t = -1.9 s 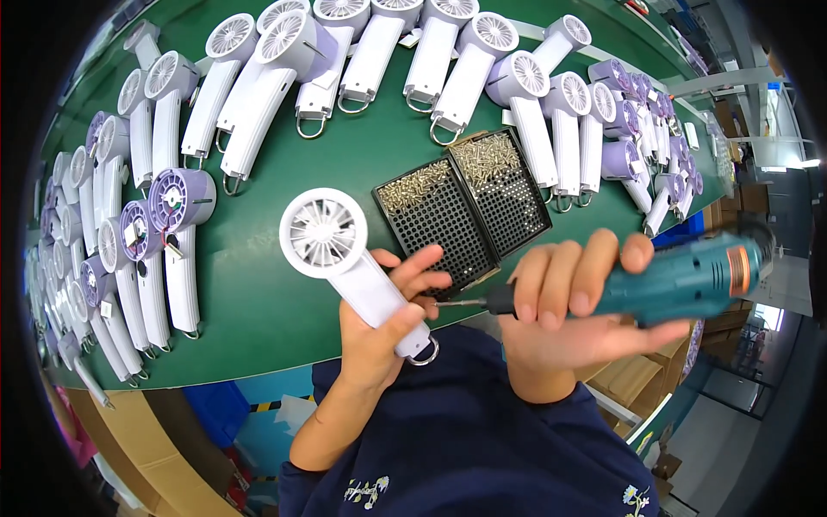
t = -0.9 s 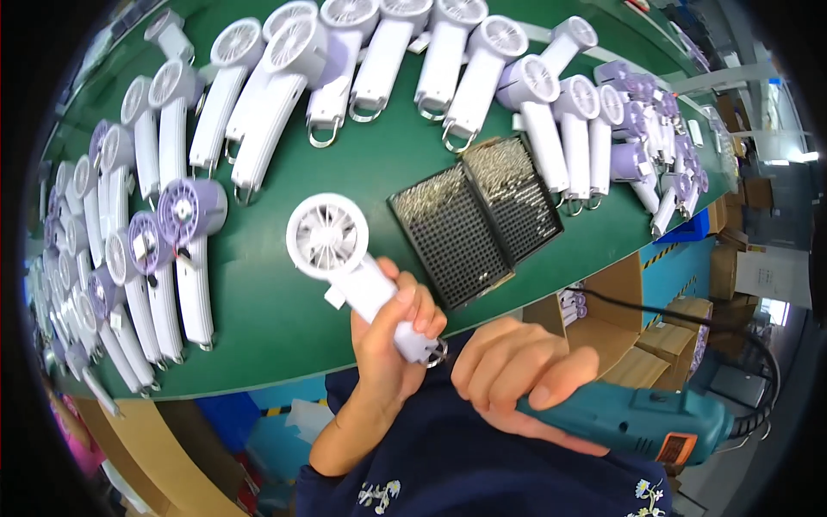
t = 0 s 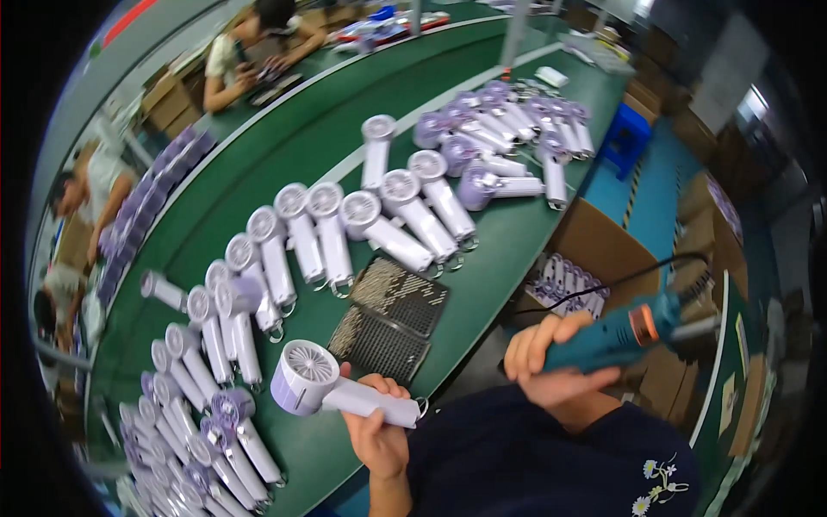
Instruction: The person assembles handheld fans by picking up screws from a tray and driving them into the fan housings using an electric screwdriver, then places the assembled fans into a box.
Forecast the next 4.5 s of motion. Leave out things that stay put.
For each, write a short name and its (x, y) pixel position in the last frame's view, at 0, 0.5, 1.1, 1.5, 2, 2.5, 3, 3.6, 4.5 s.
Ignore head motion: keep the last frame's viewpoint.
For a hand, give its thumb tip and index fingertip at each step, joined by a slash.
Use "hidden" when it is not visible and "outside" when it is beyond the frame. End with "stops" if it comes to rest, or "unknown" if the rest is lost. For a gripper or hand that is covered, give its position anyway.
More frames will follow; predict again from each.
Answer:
teal electric screwdriver: (601, 341) (605, 328) (640, 290) (583, 297) (529, 292) (496, 293) (486, 290) (589, 285) (579, 178)
white and purple handheld fan: (342, 392) (543, 288) (622, 258) (565, 284) (512, 286) (483, 285) (472, 282) hidden hidden
white and purple handheld fan: (164, 290) (164, 290) (164, 290) (164, 290) (164, 290) (164, 290) (164, 290) (164, 290) (160, 195)
left hand: (383, 405)/(352, 362) (584, 312)/(554, 302) (579, 318)/(574, 302) (540, 350)/(540, 338) (510, 365)/(501, 360) (495, 362)/(485, 360) (485, 356)/(474, 355) (440, 332)/(437, 324) (161, 191)/(164, 198)
right hand: (621, 379)/(564, 333) (569, 345)/(584, 324) (626, 290)/(620, 289) (570, 298)/(568, 306) (513, 293)/(513, 300) (484, 297)/(483, 303) (479, 299)/(481, 305) (603, 272)/(590, 270) (561, 198)/(574, 193)

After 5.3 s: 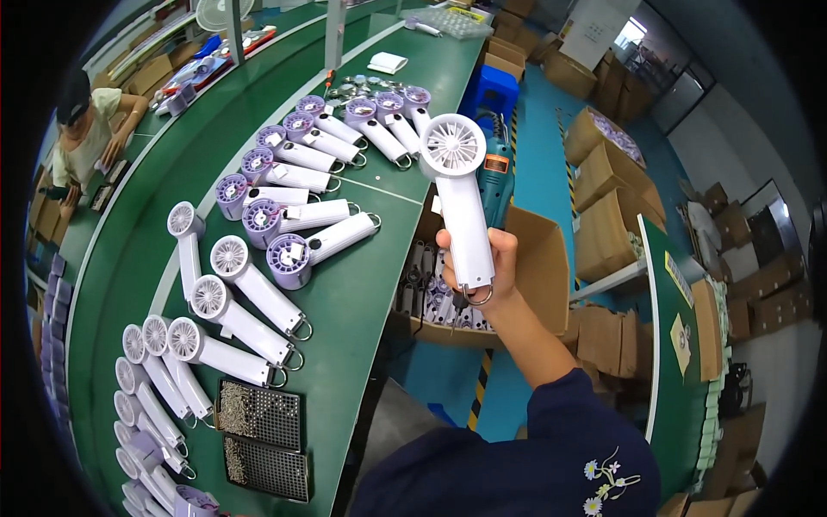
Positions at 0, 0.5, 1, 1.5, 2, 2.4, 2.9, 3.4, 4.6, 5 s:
teal electric screwdriver: (495, 187) (503, 236) (361, 413) (329, 470) (306, 502) (310, 494) outside outside outside (461, 445)
white and purple handheld fan: (461, 207) (463, 238) (303, 459) outside outside outside outside outside outside outside
white and purple handheld fan: (150, 464) (239, 508) (225, 504) stops
left hand: outside (253, 510)/(238, 511) outside/(287, 501) outside outside outside outside/(304, 514) outside/(303, 509) outside/(307, 511) (420, 516)/(417, 493)
right hand: (494, 224)/(442, 221) (496, 263)/(449, 270) (366, 484)/(324, 451) (397, 497)/(298, 468) outside/(277, 494) outside/(278, 490) outside/(277, 513) outside outside (476, 486)/(410, 462)

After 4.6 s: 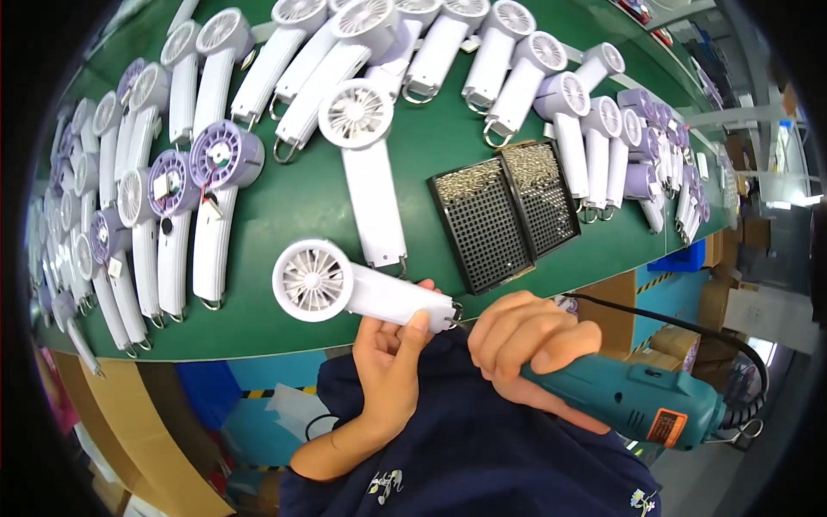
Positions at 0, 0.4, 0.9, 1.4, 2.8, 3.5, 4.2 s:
teal electric screwdriver: (607, 392) (608, 384) (600, 340) (537, 272) (633, 326) (700, 299) (704, 238)
white and purple handheld fan: (366, 292) (524, 374) (609, 319) (527, 265) hidden hidden hidden
white and purple handheld fan: (367, 173) (367, 173) (367, 173) hidden (348, 170) (386, 234) (387, 208)
left hand: (423, 314)/(409, 285) (568, 404)/(576, 384) (546, 365)/(557, 340) (494, 324)/(472, 306) (363, 166)/(271, 116) (395, 247)/(347, 197) (396, 247)/(382, 211)
right hand: (603, 443)/(544, 360) (579, 420)/(566, 358) (592, 333)/(581, 336) (531, 266)/(525, 278) (643, 335)/(639, 312) (697, 351)/(704, 258) (721, 283)/(689, 199)

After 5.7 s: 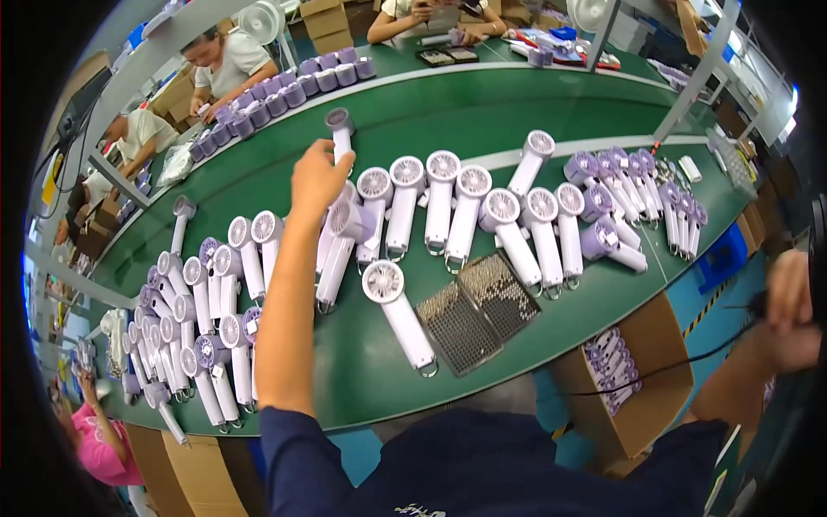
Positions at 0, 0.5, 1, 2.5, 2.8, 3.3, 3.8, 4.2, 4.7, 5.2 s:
teal electric screwdriver: (801, 297) (754, 332) (653, 348) (590, 270) (591, 283) (521, 362) (478, 389) (473, 388) (462, 378) (558, 354)
white and purple handheld fan: (341, 140) (353, 129) (364, 352) (371, 338) (375, 337) stops
left hand: (356, 152)/(335, 148) (355, 128)/(349, 131) (386, 364)/(363, 347) (433, 389)/(423, 353) (408, 389)/(403, 356) (416, 382)/(424, 347) (416, 383)/(426, 346) (420, 384)/(425, 346) (421, 384)/(425, 347) (416, 378)/(424, 344)

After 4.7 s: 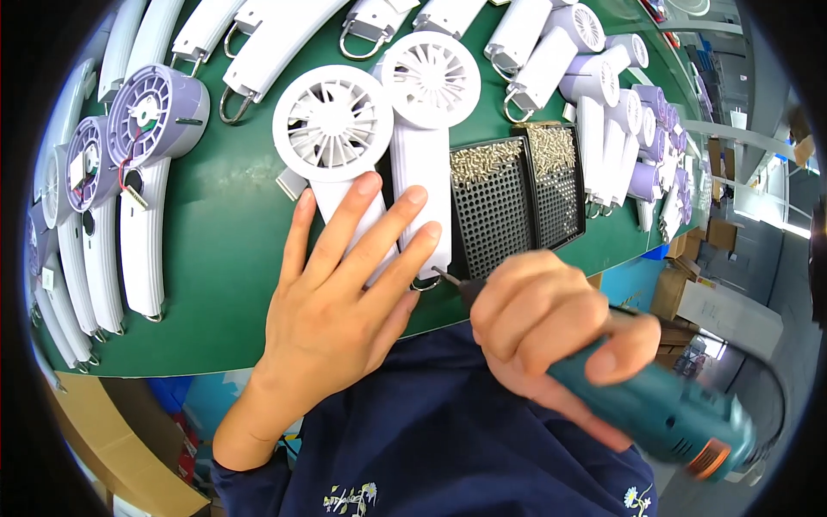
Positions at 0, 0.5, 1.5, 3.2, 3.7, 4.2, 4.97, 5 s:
teal electric screwdriver: (620, 385) (697, 355) (690, 245) (673, 198) (694, 247) (673, 379) (612, 402) (612, 404)
white and purple handheld fan: (348, 184) (337, 191) (318, 190) (326, 189) (325, 189) (348, 183) (357, 183) (357, 183)
left hand: (394, 296)/(426, 234) (387, 284)/(424, 226) (356, 286)/(381, 234) (363, 286)/(390, 233) (356, 284)/(392, 225) (379, 275)/(422, 222) (385, 278)/(431, 229) (385, 277)/(431, 229)
right hand: (581, 423)/(603, 361) (698, 418)/(725, 333) (683, 309)/(691, 201) (698, 250)/(678, 167) (681, 315)/(679, 195) (687, 435)/(703, 364) (631, 470)/(628, 385) (627, 473)/(625, 387)

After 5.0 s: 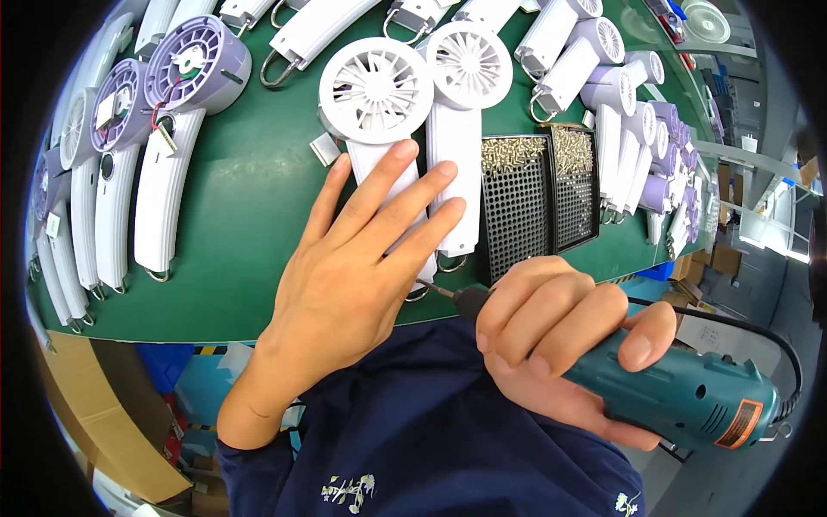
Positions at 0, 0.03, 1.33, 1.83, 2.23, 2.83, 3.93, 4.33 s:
teal electric screwdriver: (633, 375) (632, 377) (679, 368) (650, 308) (643, 296) (621, 296) (453, 225) (456, 207)
white and purple handheld fan: (457, 136) (457, 136) (441, 124) (416, 123) (430, 107) (452, 211) (414, 203) (420, 203)
white and purple handheld fan: (386, 155) (386, 156) (358, 149) (330, 130) (348, 108) (361, 202) (313, 227) (316, 222)
left hand: (403, 254)/(454, 208) (403, 254)/(453, 208) (432, 238)/(440, 184) (439, 180)/(371, 145) (438, 163)/(378, 142) (313, 250)/(403, 221) (294, 255)/(371, 232) (299, 241)/(363, 233)
right hand: (649, 454)/(653, 348) (645, 457)/(649, 351) (651, 416)/(666, 337) (654, 339)/(643, 285) (654, 316)/(637, 267) (637, 325)/(593, 274) (397, 280)/(424, 240) (408, 266)/(436, 226)

